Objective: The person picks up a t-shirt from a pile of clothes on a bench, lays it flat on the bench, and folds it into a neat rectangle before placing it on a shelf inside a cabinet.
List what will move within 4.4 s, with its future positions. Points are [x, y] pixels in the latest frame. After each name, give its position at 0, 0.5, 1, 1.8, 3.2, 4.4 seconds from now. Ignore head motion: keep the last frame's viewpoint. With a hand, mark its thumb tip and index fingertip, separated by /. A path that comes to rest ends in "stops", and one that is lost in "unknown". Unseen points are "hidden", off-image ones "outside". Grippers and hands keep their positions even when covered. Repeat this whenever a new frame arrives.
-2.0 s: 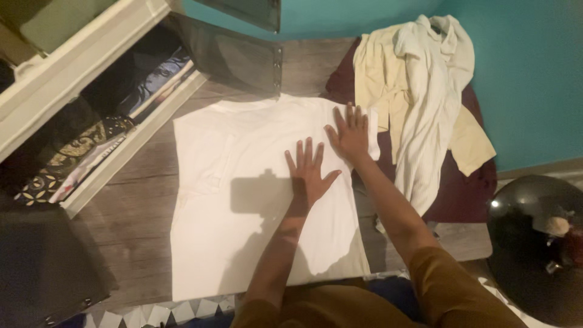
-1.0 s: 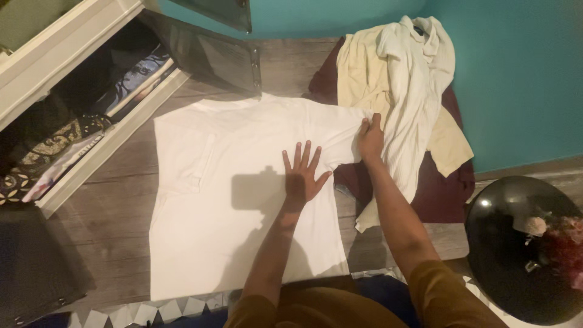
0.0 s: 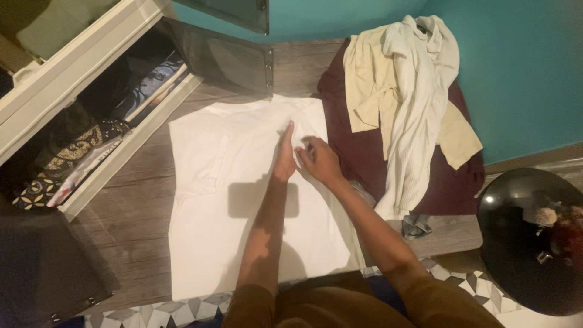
white t-shirt with yellow print: [257, 193] [256, 191] [256, 194] [247, 197] [247, 204] [253, 190]
left hand: [289, 124]/[296, 122] [286, 135]/[273, 116] [298, 155]/[286, 133] [277, 229]/[258, 198] [240, 275]/[218, 253] [235, 240]/[211, 215]
right hand: [298, 150]/[303, 140] [300, 172]/[299, 162] [296, 135]/[298, 115] [296, 207]/[301, 181] [296, 250]/[305, 227] [255, 218]/[259, 193]

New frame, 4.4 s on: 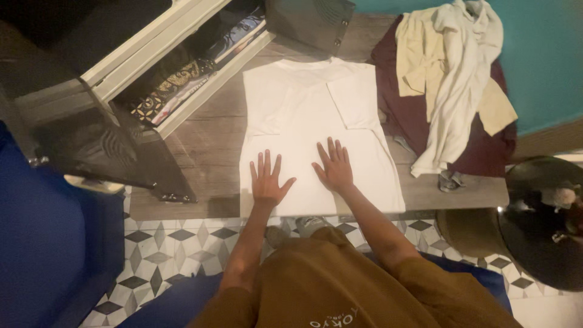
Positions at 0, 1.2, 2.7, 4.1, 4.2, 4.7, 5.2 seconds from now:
white t-shirt with yellow print: [316, 138] [314, 139] [317, 141] [332, 147] [335, 148] [333, 151] [333, 157]
left hand: [295, 179]/[279, 155] [287, 164]/[272, 141] [274, 160]/[254, 139] [290, 171]/[283, 155] [297, 172]/[291, 154] [318, 179]/[319, 161] [312, 168]/[309, 159]
right hand: [314, 164]/[319, 143] [272, 115]/[279, 95] [250, 111]/[255, 90] [283, 103]/[285, 102] [289, 104]/[291, 103] [307, 110]/[309, 111] [317, 118]/[318, 113]

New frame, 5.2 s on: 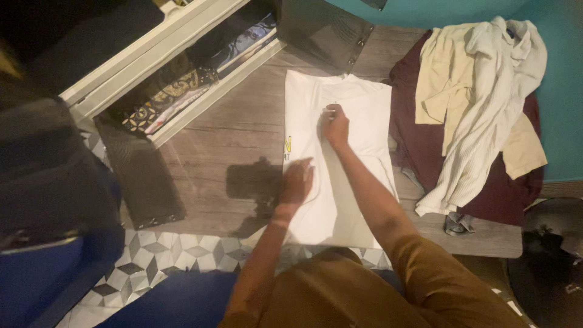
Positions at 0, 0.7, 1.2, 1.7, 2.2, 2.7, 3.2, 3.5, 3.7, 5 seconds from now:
left hand: [313, 171]/[311, 161] [326, 171]/[318, 146] [324, 169]/[317, 143] [324, 174]/[315, 149] [307, 216]/[296, 194] [282, 233]/[273, 224] [308, 276]/[306, 248] [282, 238]/[278, 229] [282, 232]/[273, 221] [294, 248]/[290, 237]
right hand: [327, 113]/[329, 108] [287, 109]/[290, 87] [282, 97]/[293, 72] [289, 124]/[294, 103] [289, 151]/[295, 128] [298, 214]/[307, 194] [304, 220]/[305, 220] [305, 233]/[312, 218] [305, 238]/[315, 217] [318, 248]/[326, 224]

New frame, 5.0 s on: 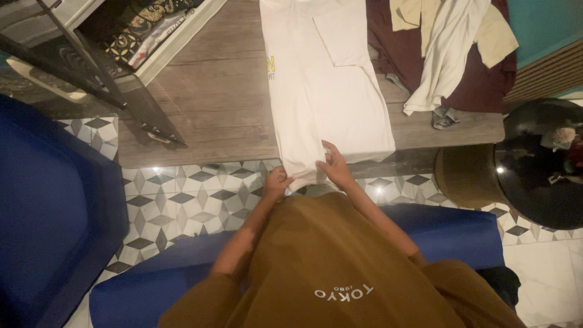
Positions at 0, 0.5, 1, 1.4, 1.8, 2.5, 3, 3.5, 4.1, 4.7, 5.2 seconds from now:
left hand: [295, 175]/[290, 168] [291, 182]/[284, 185] [287, 154]/[276, 143] [281, 146]/[274, 139] [281, 141]/[278, 142] [294, 146]/[287, 128] [307, 157]/[293, 125] [309, 112]/[296, 86] [313, 96]/[300, 68] [308, 100]/[295, 77] [314, 129]/[295, 101]
right hand: [318, 164]/[322, 142] [319, 159]/[323, 150] [313, 154]/[317, 139] [318, 141]/[323, 137] [319, 144]/[324, 137] [324, 146]/[326, 127] [308, 126]/[315, 105] [290, 76]/[289, 58] [269, 40]/[269, 18] [269, 44]/[273, 21] [302, 111]/[302, 91]

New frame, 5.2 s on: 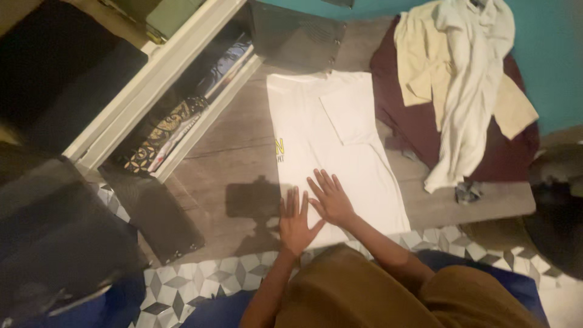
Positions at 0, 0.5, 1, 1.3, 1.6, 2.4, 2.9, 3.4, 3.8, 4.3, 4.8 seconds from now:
white t-shirt with yellow print: [330, 155] [328, 151] [324, 162] [324, 164] [327, 163] [320, 167] [318, 166] [308, 168] [309, 164] stops
left hand: [325, 218]/[303, 190] [328, 214]/[306, 187] [352, 175]/[336, 153] [361, 166]/[345, 144] [363, 166]/[348, 143] [378, 156]/[369, 145] [363, 152]/[358, 142] [334, 161]/[334, 152] [324, 156]/[324, 152] [329, 150]/[328, 134] [336, 165]/[323, 128]
right hand: [311, 200]/[310, 178] [328, 193]/[332, 173] [343, 143]/[345, 126] [342, 122]/[341, 105] [342, 111]/[344, 92] [357, 106]/[365, 104] [352, 102]/[357, 101] [320, 110]/[323, 103] [307, 110]/[308, 104] [317, 106]/[317, 94] [307, 106]/[315, 84]

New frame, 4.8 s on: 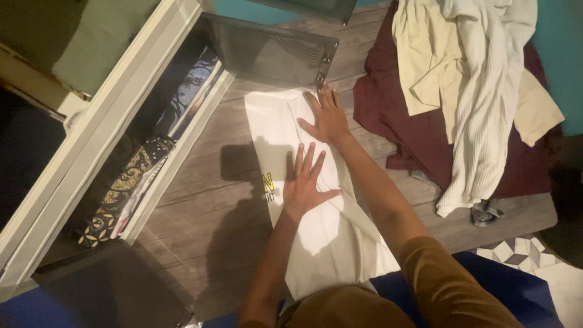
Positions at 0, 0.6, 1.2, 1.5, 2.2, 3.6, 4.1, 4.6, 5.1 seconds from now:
white t-shirt with yellow print: [308, 191] [305, 191] [301, 188] [295, 191] [300, 193] [300, 199] [306, 205] [300, 195] [297, 196]
left hand: [340, 194]/[322, 150] [336, 199]/[319, 156] [334, 212]/[316, 197] [330, 206]/[321, 206] [317, 207]/[314, 199] [324, 260]/[311, 241] [329, 276]/[313, 251] [328, 288]/[317, 271] [322, 287]/[311, 272]
right hand: [300, 121]/[307, 92] [331, 180]/[332, 158] [359, 241]/[360, 231] [346, 252]/[349, 240] [366, 287]/[367, 272] [362, 278]/[366, 268] [360, 285]/[364, 280] [348, 263]/[348, 255] [351, 282]/[348, 268]

